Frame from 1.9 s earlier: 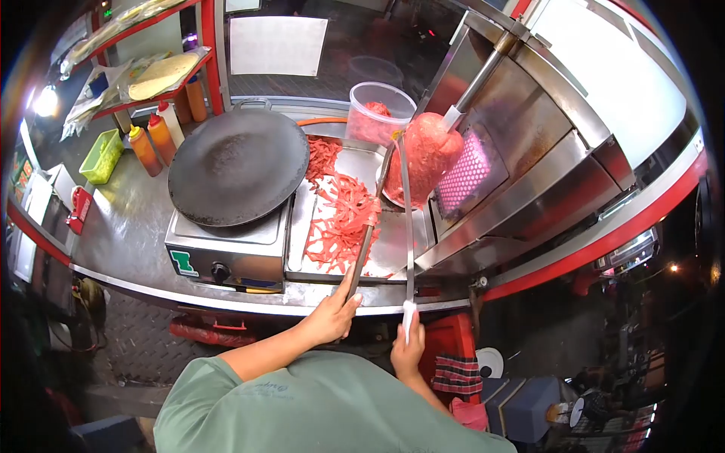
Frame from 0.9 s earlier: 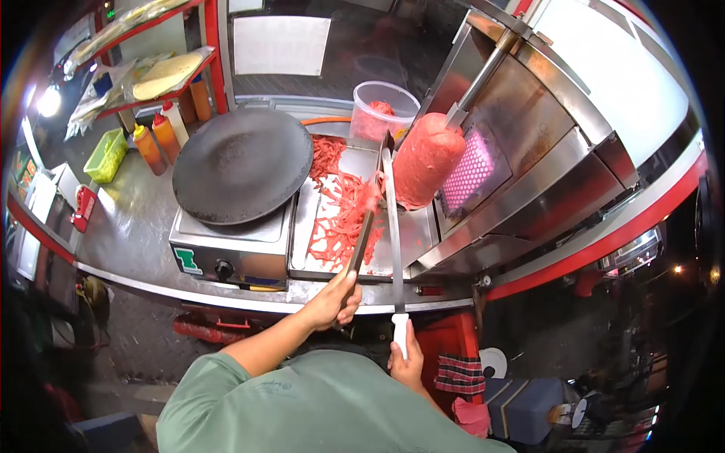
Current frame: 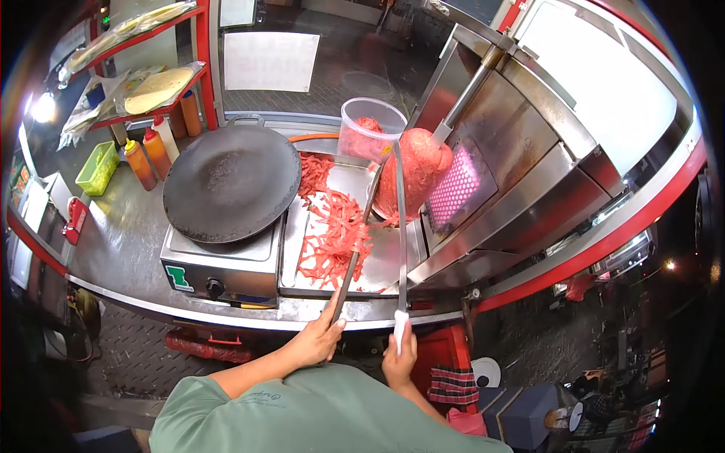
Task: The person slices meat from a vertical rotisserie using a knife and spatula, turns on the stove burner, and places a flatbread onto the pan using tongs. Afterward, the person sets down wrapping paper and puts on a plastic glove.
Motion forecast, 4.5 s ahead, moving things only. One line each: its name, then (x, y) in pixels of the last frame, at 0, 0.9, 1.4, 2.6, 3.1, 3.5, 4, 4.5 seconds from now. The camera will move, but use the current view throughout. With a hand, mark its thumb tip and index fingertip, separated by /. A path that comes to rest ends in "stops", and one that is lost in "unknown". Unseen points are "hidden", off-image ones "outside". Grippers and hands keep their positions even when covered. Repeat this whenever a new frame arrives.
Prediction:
long knife with white handle: (403, 243) (395, 254) (385, 245) (373, 280) (377, 282) (378, 280) (395, 293) (394, 293)
long wooden spatula: (356, 255) (361, 248) (362, 239) (329, 267) stops
left hand: (345, 323)/(337, 290) (357, 297)/(349, 265) (352, 267)/(364, 287) (304, 188)/(293, 195) (329, 134)/(329, 134) (328, 140)/(336, 136) (332, 139)/(330, 140) (326, 141)/(324, 142)
right hand: (393, 337)/(407, 320) (394, 340)/(407, 321) (387, 332)/(401, 307) (398, 350)/(397, 328) (403, 358)/(401, 336) (406, 354)/(403, 333) stops

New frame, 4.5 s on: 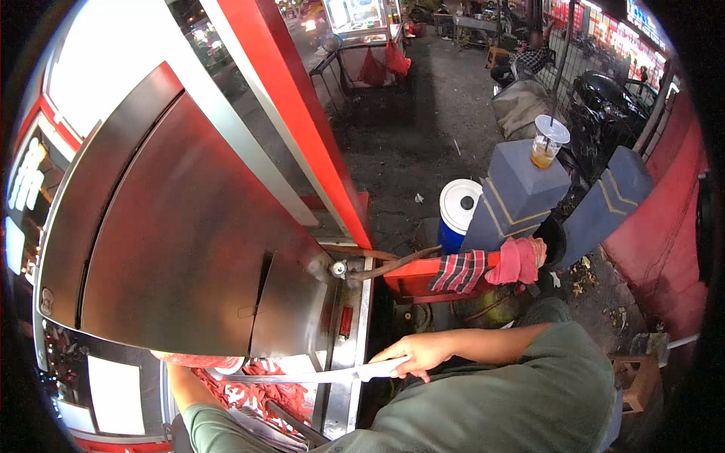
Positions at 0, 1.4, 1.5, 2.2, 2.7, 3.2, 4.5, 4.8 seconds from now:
long knife with white handle: (317, 377) (325, 391) (323, 399) (292, 399) (385, 400) (336, 408) (340, 403) (338, 402)
long wooden spatula: (294, 422) (294, 422) (294, 422) (287, 420) (296, 444) outside outside outside
left hand: (183, 351)/(184, 352) (208, 407)/(203, 395) (232, 430)/(217, 411) (339, 452)/(330, 439) outside outside outside outside
right hand: (393, 377)/(366, 365) (404, 396)/(384, 385) (403, 408)/(384, 394) (384, 398)/(346, 398) (499, 375)/(461, 382) (417, 409)/(389, 396) (436, 403)/(409, 392) (433, 402)/(405, 390)

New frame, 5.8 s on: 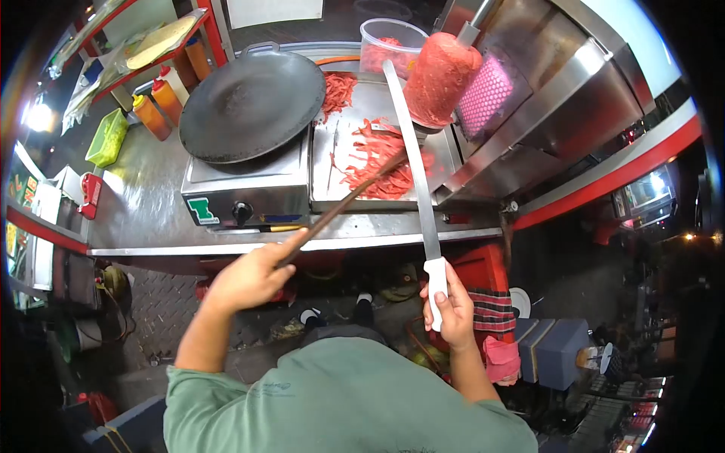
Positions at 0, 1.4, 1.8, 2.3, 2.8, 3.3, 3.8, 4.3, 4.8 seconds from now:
long knife with white handle: (420, 183) (413, 151) (409, 150) (428, 106) (445, 99) (437, 88) (436, 106) (436, 135) (431, 126)
long wooden spatula: (343, 204) (323, 164) (348, 224) (359, 170) (384, 176) (387, 159) (389, 155) (393, 150) (395, 151)
left hand: (291, 269)/(302, 227) (240, 221)/(274, 172) (321, 303)/(316, 274) (355, 273)/(341, 232) (365, 252)/(362, 222) (376, 239)/(364, 207) (383, 233)/(372, 200) (388, 230)/(376, 196) (394, 222)/(380, 190)
right hand: (438, 291)/(442, 258) (438, 259)/(443, 217) (441, 243)/(428, 218) (436, 213)/(447, 178) (436, 205)/(443, 182) (431, 195)/(447, 170) (430, 212)/(446, 190) (429, 236)/(445, 214) (432, 227)/(445, 203)

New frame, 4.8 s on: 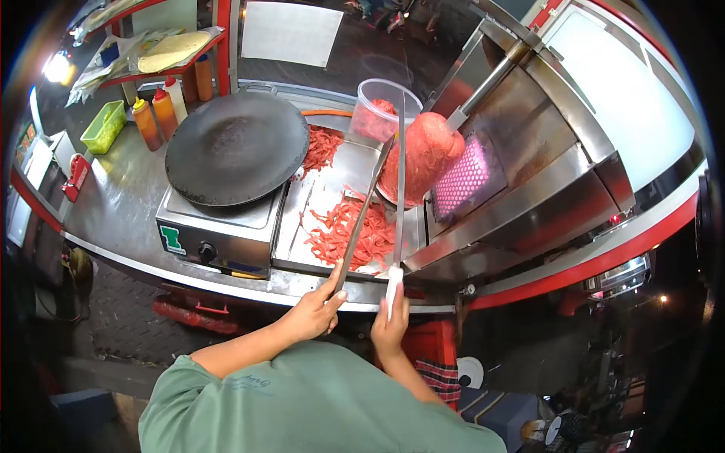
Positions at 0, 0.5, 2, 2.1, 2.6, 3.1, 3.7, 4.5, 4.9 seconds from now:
long knife with white handle: (401, 204) (408, 177) (398, 233) (399, 207) (396, 200) (392, 212) (370, 232) (411, 217) (408, 222)
left hand: (346, 295)/(339, 260) (347, 294)/(341, 260) (351, 290)/(344, 255) (354, 289)/(345, 255) (359, 281)/(352, 248) (360, 261)/(360, 238) (318, 276)/(335, 273) (316, 311)/(318, 278) (324, 306)/(323, 273)
right hand: (384, 301)/(400, 281) (385, 276)/(403, 256) (384, 328)/(399, 310) (388, 302)/(403, 283) (391, 290)/(404, 268) (392, 302)/(404, 278) (366, 326)/(380, 301) (380, 315)/(397, 297) (377, 319)/(394, 302)

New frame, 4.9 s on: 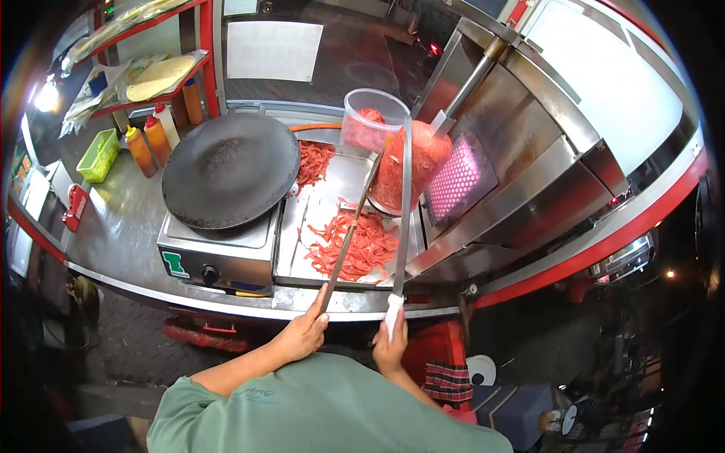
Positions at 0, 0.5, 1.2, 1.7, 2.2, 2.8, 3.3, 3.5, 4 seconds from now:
long knife with white handle: (404, 229) (403, 229) (397, 231) (396, 251) (391, 241) (377, 221) (407, 197) (407, 210) (399, 192)
left hand: (328, 318)/(324, 286) (336, 313)/(330, 281) (346, 301)/(338, 270) (354, 290)/(345, 261) (351, 277)/(350, 254) (335, 258)/(344, 286) (318, 323)/(320, 295) (324, 324)/(324, 294) (340, 315)/(334, 283)
right hand: (382, 326)/(397, 309) (386, 322)/(400, 305) (390, 324)/(402, 305) (390, 340)/(402, 322) (391, 330)/(402, 310) (374, 304)/(391, 274) (388, 303)/(403, 283) (390, 313)/(405, 293) (390, 298)/(403, 277)

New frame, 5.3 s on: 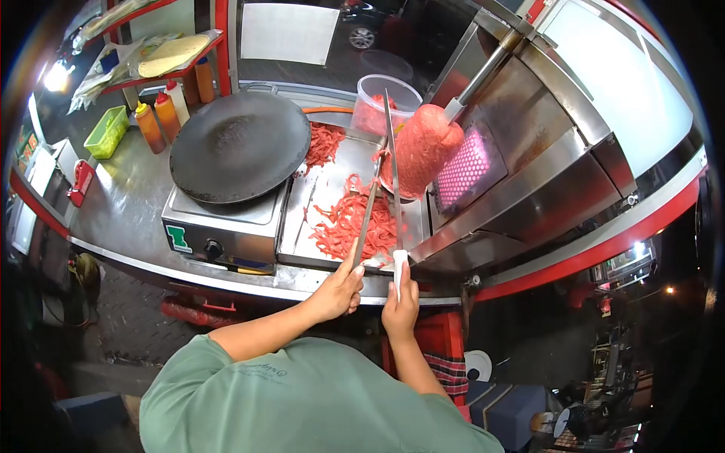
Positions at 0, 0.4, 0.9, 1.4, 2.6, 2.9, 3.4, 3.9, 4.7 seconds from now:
long knife with white handle: (397, 195) (389, 196) (411, 168) (409, 202) (400, 192) (399, 216) (391, 206) (407, 171) (409, 192)
long wooden spatula: (366, 221) (368, 213) (350, 223) (355, 219) (363, 220) (364, 222) (366, 212) (347, 224) (354, 223)
left hand: (361, 272)/(356, 243) (354, 243)/(369, 236) (325, 302)/(324, 273) (334, 297)/(331, 262) (357, 279)/(347, 246) (360, 273)/(352, 240) (356, 238)/(368, 228) (323, 300)/(323, 271) (338, 300)/(331, 263)
right hand: (393, 292)/(407, 270) (390, 278)/(404, 250) (389, 272)/(407, 250) (386, 302)/(404, 283) (391, 286)/(406, 265) (392, 308)/(406, 289) (392, 290)/(407, 263) (390, 277)/(408, 256) (390, 292)/(405, 273)

